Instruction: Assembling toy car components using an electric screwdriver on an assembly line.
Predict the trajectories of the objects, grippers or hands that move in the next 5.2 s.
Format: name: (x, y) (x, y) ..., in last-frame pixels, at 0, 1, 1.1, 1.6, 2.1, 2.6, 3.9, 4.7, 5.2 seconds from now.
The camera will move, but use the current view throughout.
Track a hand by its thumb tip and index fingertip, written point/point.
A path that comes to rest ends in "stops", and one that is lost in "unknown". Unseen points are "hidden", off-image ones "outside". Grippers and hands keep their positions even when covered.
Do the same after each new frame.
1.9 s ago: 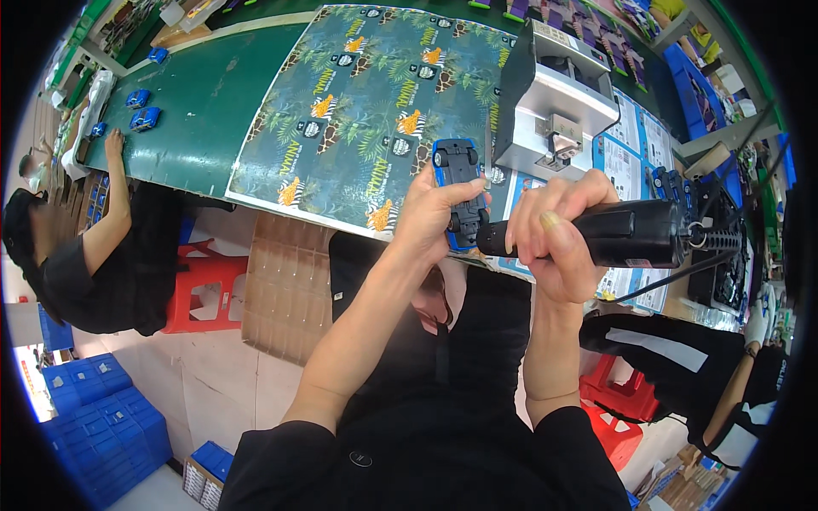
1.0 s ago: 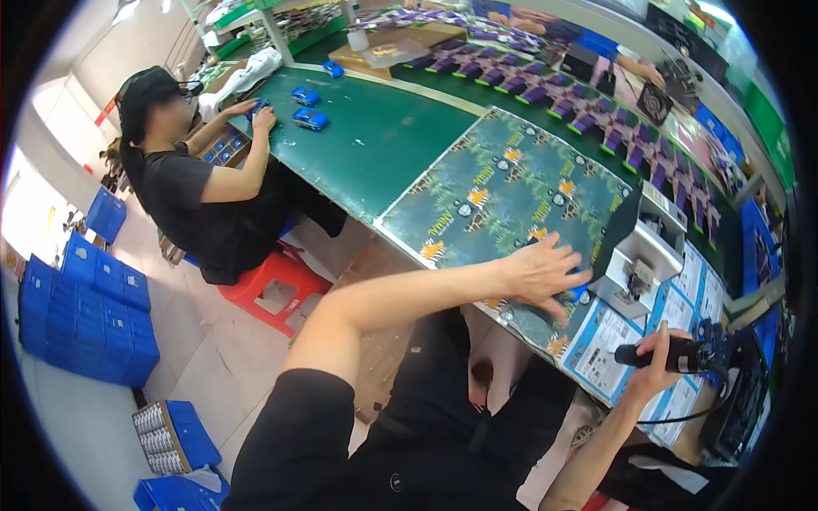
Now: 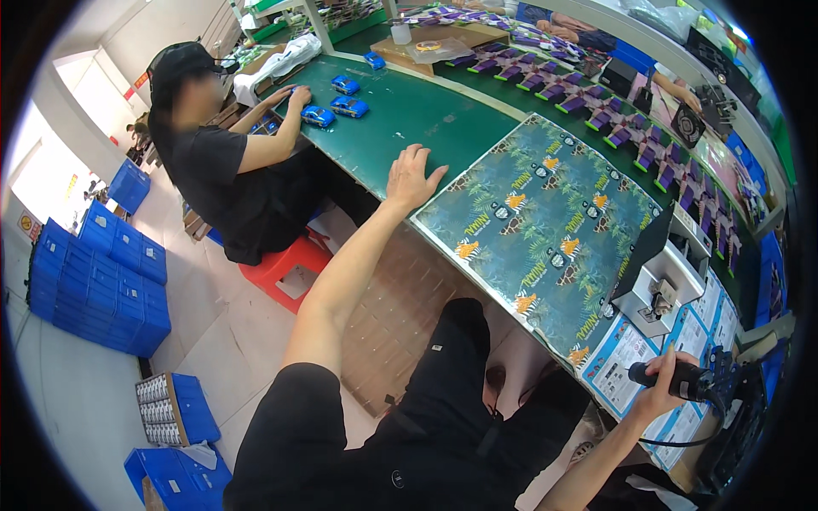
black electric screwdriver: (684, 379) (687, 452) (686, 448) (711, 383) (714, 310) (694, 302) (669, 360) (717, 311) (690, 366)
blue toy car: hidden (738, 370) (738, 367) (574, 300) (539, 331) (603, 297) (606, 331) (582, 324) (589, 318)
left hand: (443, 170)/(427, 151) (716, 367)/(710, 344) (717, 367)/(714, 342) (560, 257)/(576, 271) (577, 294)/(583, 306) (624, 276)/(622, 278) (601, 328)/(601, 318) (577, 313)/(582, 290) (587, 317)/(588, 280)
right hand: (670, 350)/(672, 356) (670, 444)/(678, 436) (673, 441)/(678, 434) (722, 367)/(720, 369) (716, 282)/(714, 286) (694, 274)/(696, 277) (668, 346)/(677, 347) (713, 275)/(710, 285) (716, 359)/(709, 343)

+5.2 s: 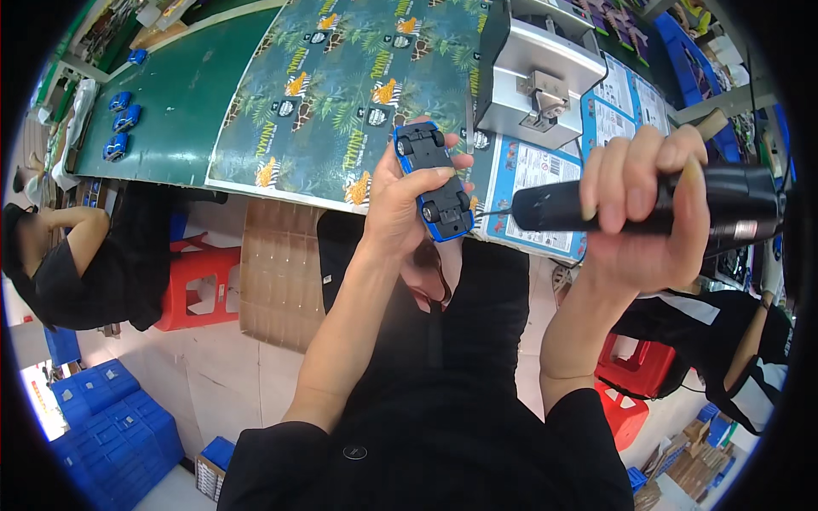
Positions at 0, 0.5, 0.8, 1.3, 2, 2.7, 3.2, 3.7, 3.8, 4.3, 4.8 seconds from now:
black electric screwdriver: (645, 204) (586, 213) (575, 227) (576, 214) (616, 247) (656, 297) (668, 304) (697, 289) (708, 253) (646, 95) (669, 128)
blue toy car: (432, 181) (428, 184) (431, 180) (428, 173) (274, 93) (133, 109) stops
blue toy car: hidden hidden hidden hidden hidden (705, 236) (675, 225) (681, 203) (616, 188) (497, 201) (486, 199)
left hand: (447, 173)/(431, 125) (446, 178)/(436, 129) (452, 175)/(447, 139) (444, 158)/(443, 135) (292, 130)/(285, 61) (565, 233)/(578, 215) (660, 212)/(638, 181) (562, 117)/(561, 116) (459, 100)/(493, 119) (445, 147)/(464, 168) (484, 163)/(486, 163)
right hand: (692, 183)/(668, 157) (563, 195)/(557, 179) (545, 237)/(557, 202) (571, 223)/(562, 189) (619, 242)/(615, 226) (642, 289)/(648, 275) (648, 322)/(653, 295) (672, 283)/(680, 272) (691, 233)/(691, 236) (600, 49)/(616, 59) (658, 79)/(659, 87)

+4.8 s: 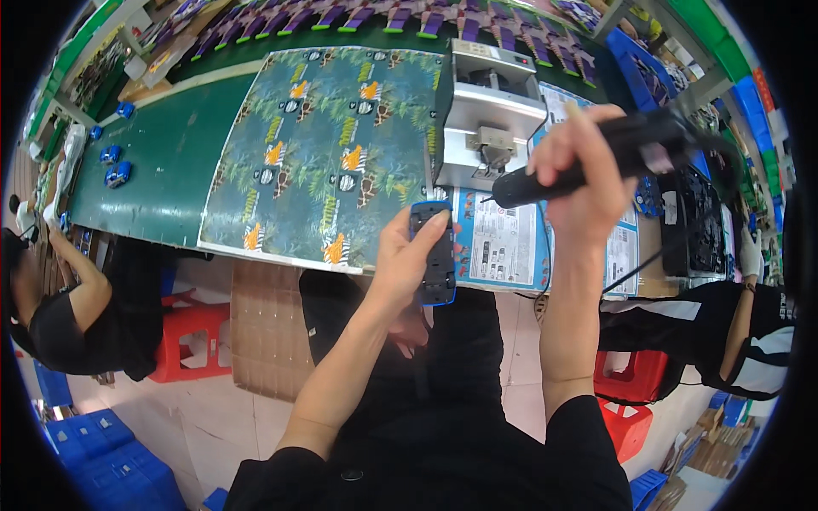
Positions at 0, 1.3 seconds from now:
black electric screwdriver: (592, 158) (595, 199)
left hand: (440, 216)/(444, 214) (451, 229)/(449, 218)
right hand: (576, 117)/(579, 123) (616, 161)/(610, 157)

